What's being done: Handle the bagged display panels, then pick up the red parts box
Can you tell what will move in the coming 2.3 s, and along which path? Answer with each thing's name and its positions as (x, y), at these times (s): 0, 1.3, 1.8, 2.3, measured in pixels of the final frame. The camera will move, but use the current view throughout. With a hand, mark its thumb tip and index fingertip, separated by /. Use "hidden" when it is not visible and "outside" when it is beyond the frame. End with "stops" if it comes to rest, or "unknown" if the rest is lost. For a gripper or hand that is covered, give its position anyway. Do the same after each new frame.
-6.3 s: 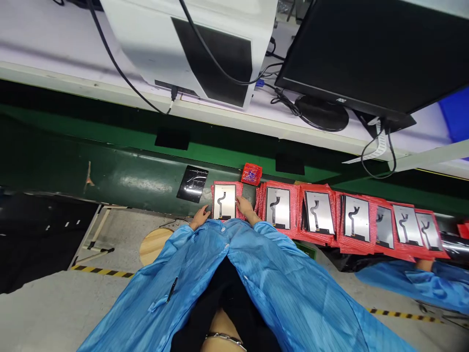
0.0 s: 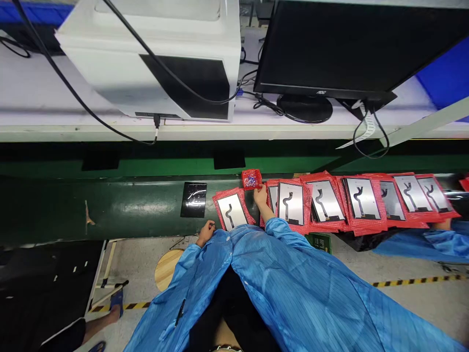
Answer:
left hand: (213, 226)/(214, 224) (224, 221)/(220, 217) (222, 222)/(220, 217) (219, 223)/(218, 219)
right hand: (255, 190)/(258, 186) (236, 210)/(240, 205) (235, 209)/(239, 206) unknown

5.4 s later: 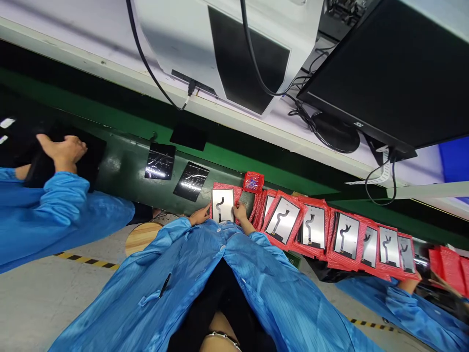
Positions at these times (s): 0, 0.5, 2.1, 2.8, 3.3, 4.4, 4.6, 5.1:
display panel with pink bubble bag: (223, 204) (223, 205) (221, 206) (222, 205) (222, 204) (235, 199) (232, 200) (227, 201)
right hand: (236, 207)/(236, 204) (229, 206)/(233, 206) (235, 211)/(234, 206) (234, 213)/(234, 208) (231, 211)/(232, 210) (223, 202)/(221, 202) unknown

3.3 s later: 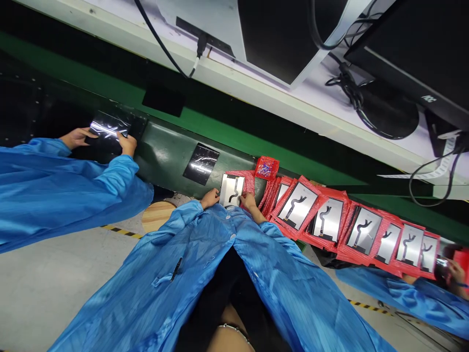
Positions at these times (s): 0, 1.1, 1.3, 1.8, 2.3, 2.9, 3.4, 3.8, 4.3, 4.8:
display panel with pink bubble bag: (232, 190) (247, 186) (244, 186) (238, 187) (235, 188) stops
left hand: (219, 198)/(219, 192) (212, 189)/(212, 187) (211, 193)/(211, 191) (218, 199)/(221, 192) (220, 198)/(224, 186) (215, 202)/(222, 190) stops
right hand: (242, 197)/(242, 196) (234, 188)/(232, 188) unknown

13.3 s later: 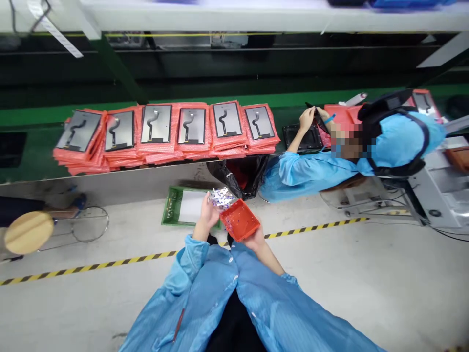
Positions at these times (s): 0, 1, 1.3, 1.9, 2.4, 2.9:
red parts box: (240, 221) (255, 251) (261, 261) (358, 271) (439, 290) outside
clump of shiny film scraps: (223, 198) (248, 245) (257, 262) (354, 266) (435, 285) outside
left hand: (212, 191)/(224, 193) (245, 231)/(248, 226) (274, 252)/(278, 245) (348, 265)/(334, 254) (458, 296)/(428, 281) outside

